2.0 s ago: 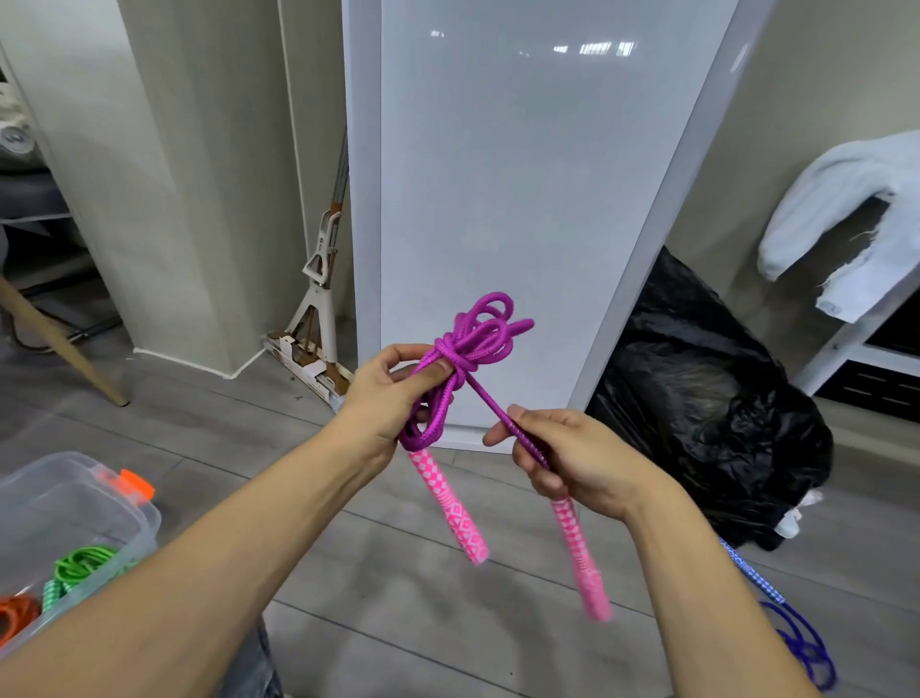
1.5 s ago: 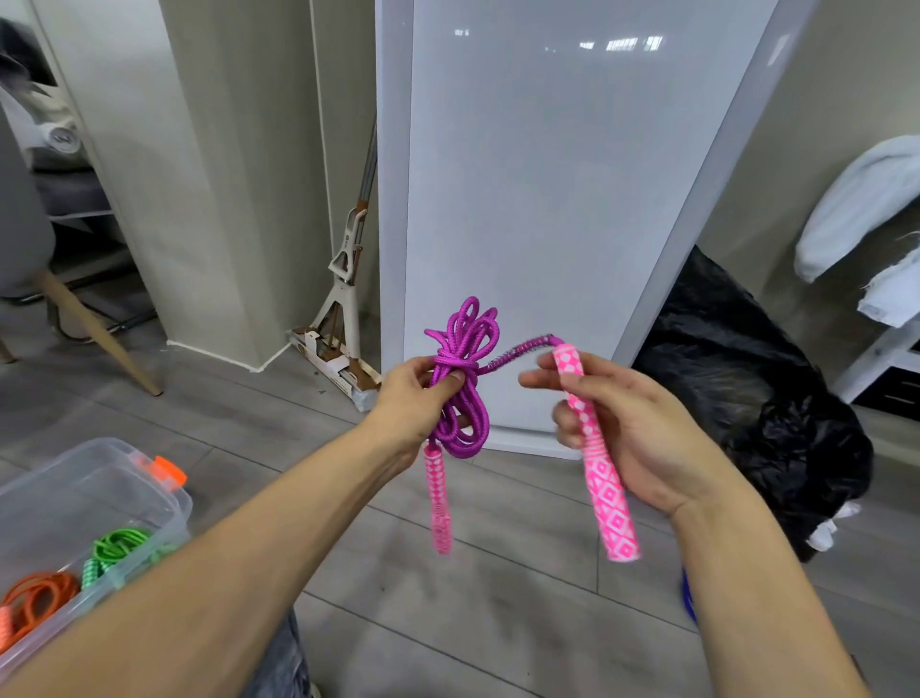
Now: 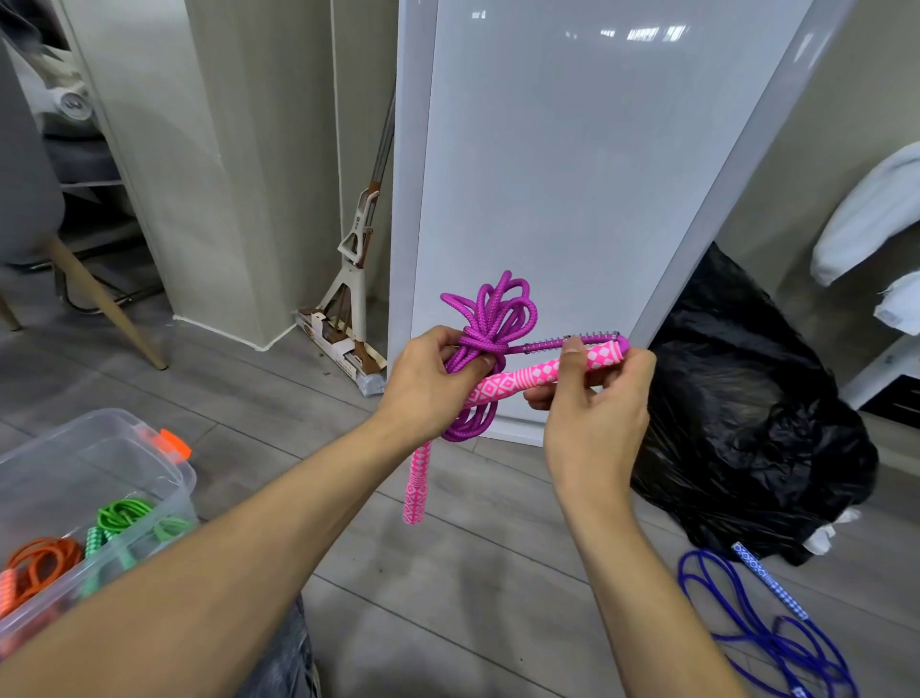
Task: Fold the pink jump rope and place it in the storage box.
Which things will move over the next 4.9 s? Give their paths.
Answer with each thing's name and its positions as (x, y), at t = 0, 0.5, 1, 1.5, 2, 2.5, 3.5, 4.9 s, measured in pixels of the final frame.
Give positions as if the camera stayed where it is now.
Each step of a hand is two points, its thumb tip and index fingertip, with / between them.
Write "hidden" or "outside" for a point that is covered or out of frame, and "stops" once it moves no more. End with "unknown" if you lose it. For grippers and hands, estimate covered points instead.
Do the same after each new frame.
pink jump rope: (482, 350) (473, 345) (455, 349) (416, 343) (395, 373) (368, 379) (416, 389) (152, 470)
left hand: (493, 355)/(480, 343) (478, 345)/(474, 349) (450, 326)/(464, 334) (405, 302)/(421, 305) (391, 341)/(380, 340) (366, 344)/(359, 346) (365, 430)/(385, 357) (111, 497)/(99, 469)
right hand: (584, 341)/(594, 360) (484, 372)/(500, 380) (465, 403)/(469, 389) (426, 453)/(443, 404) (415, 450)/(438, 469) (463, 496)/(472, 499) (414, 438)/(420, 390) (96, 469)/(124, 448)

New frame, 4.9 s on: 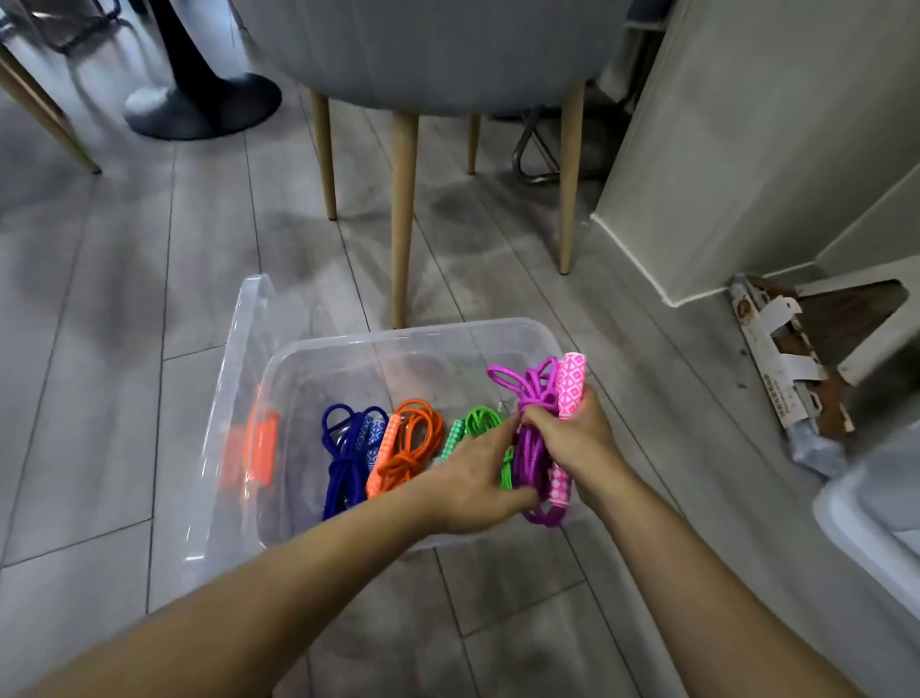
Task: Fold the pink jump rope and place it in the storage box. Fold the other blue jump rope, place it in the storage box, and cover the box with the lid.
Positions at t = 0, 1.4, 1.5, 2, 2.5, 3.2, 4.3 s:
pink jump rope: (543, 425) (488, 450) (494, 453) (474, 417) stops
left hand: (525, 472)/(520, 415) (466, 471)/(478, 441) (488, 460)/(491, 434) (859, 554)/(866, 476) unknown
right hand: (518, 413)/(542, 393) (523, 442)/(521, 399) (537, 444)/(536, 403) (919, 561)/outside unknown

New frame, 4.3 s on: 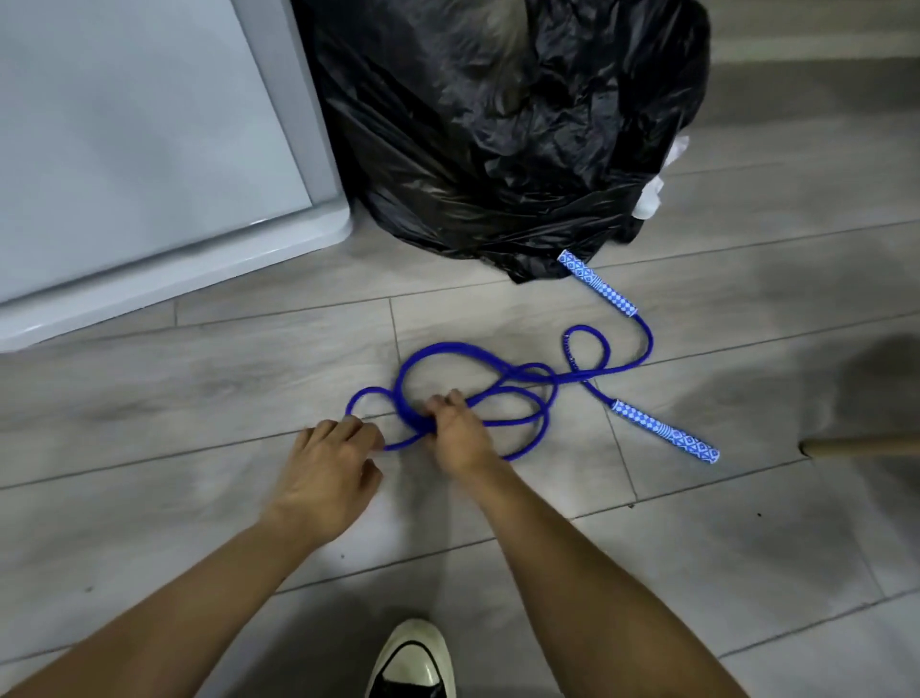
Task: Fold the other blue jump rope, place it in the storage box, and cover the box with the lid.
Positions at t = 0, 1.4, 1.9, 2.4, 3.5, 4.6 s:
blue jump rope: (496, 389) (273, 467) (203, 487) outside hidden hidden
left hand: (369, 469)/(376, 452) (326, 550)/(331, 492) (230, 557)/(209, 529) (14, 407)/(73, 446) unknown
right hand: (439, 432)/(432, 407) (450, 469)/(439, 435) (425, 413)/(423, 409) outside/(46, 496) unknown

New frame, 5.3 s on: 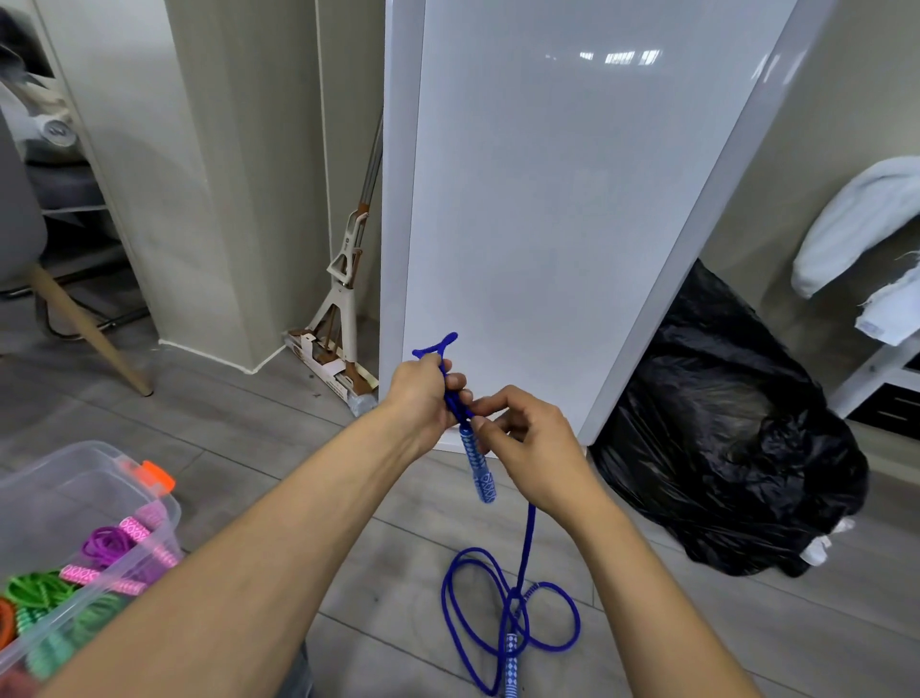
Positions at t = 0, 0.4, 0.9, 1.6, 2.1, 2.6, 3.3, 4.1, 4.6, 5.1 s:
blue jump rope: (517, 576) (518, 576) (541, 581) (541, 590) (563, 584) (511, 551) (456, 418) (457, 425) (497, 398) (498, 361)
left hand: (433, 358)/(449, 365) (410, 323)/(422, 340) (495, 373)/(501, 385) (499, 374)/(507, 395) (412, 331)/(427, 346) (477, 377)/(489, 383) (454, 373)/(466, 377) (443, 334)/(453, 343) (514, 383)/(516, 404) (502, 353)/(502, 372)
right hand: (476, 416)/(474, 421) (525, 438)/(535, 465) (547, 386)/(546, 394) (537, 385)/(536, 406) (569, 411)/(563, 444) (527, 400)/(510, 383) (481, 417)/(464, 405) (539, 394)/(525, 409) (531, 387)/(521, 392) (536, 446)/(558, 408)

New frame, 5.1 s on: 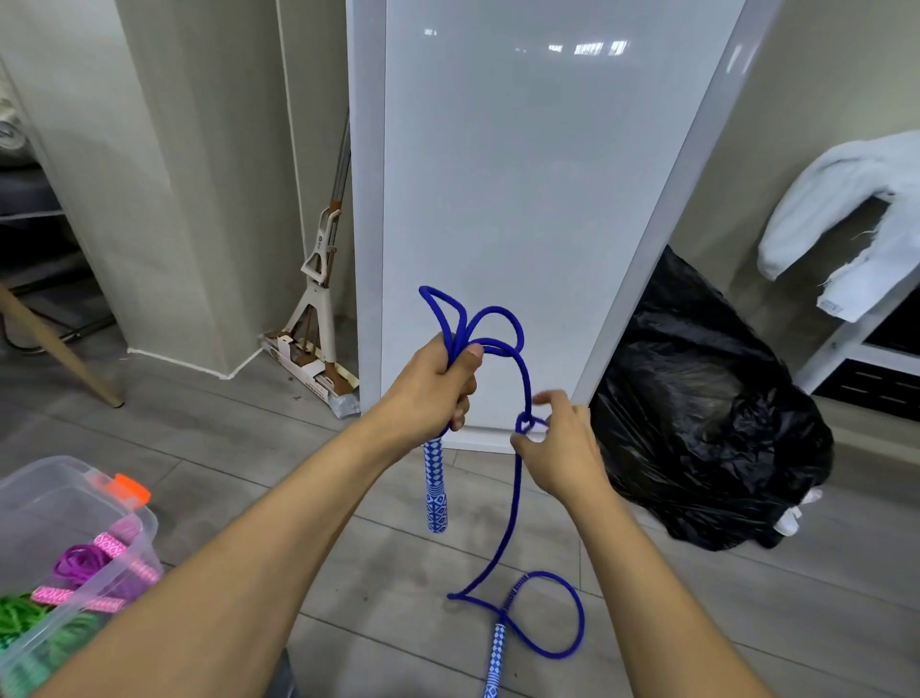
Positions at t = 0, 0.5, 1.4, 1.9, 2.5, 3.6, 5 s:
blue jump rope: (474, 353) (388, 313) (485, 389) (392, 340) (455, 388) (387, 368) (476, 397)
left hand: (477, 345)/(478, 363) (366, 302)/(380, 313) (474, 381)/(467, 424) (402, 347)/(410, 359) (457, 374)/(470, 384) (387, 335)/(394, 337) (488, 407)/(485, 416)
right hand: (516, 435)/(537, 397) (609, 541)/(611, 520) (550, 366)/(549, 394) (550, 389)/(539, 396) (477, 402)/(478, 403) (474, 437)/(461, 458) (500, 389)/(529, 425)

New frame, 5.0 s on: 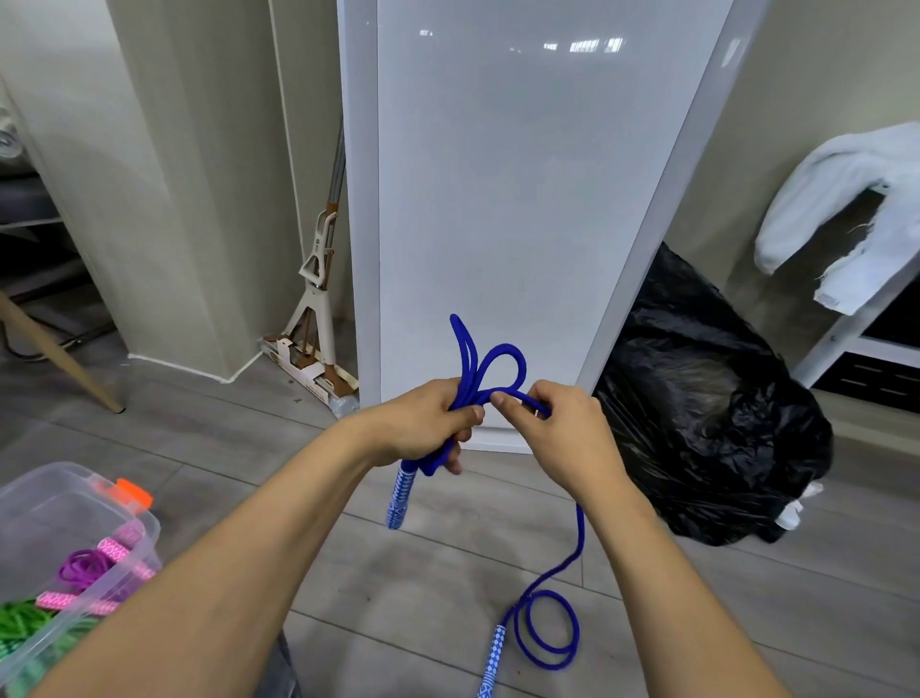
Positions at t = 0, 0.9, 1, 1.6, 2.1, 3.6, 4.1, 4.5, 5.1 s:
blue jump rope: (471, 396) (437, 381) (448, 384) (417, 366) (426, 342) (396, 360) (466, 393) (460, 396) (381, 353)
left hand: (484, 406)/(482, 415) (443, 369)/(452, 378) (453, 373)/(464, 382) (421, 345)/(425, 343) (433, 349)/(434, 352) (403, 349)/(407, 354) (473, 378)/(479, 381) (464, 381)/(470, 398) (384, 330)/(381, 330)
right hand: (496, 388)/(525, 423) (513, 381)/(508, 378) (503, 383)/(496, 380) (474, 396)/(468, 407) (513, 417)/(510, 440) (557, 391)/(530, 390) (498, 389)/(482, 390) (484, 407)/(477, 397) (468, 432)/(443, 451)

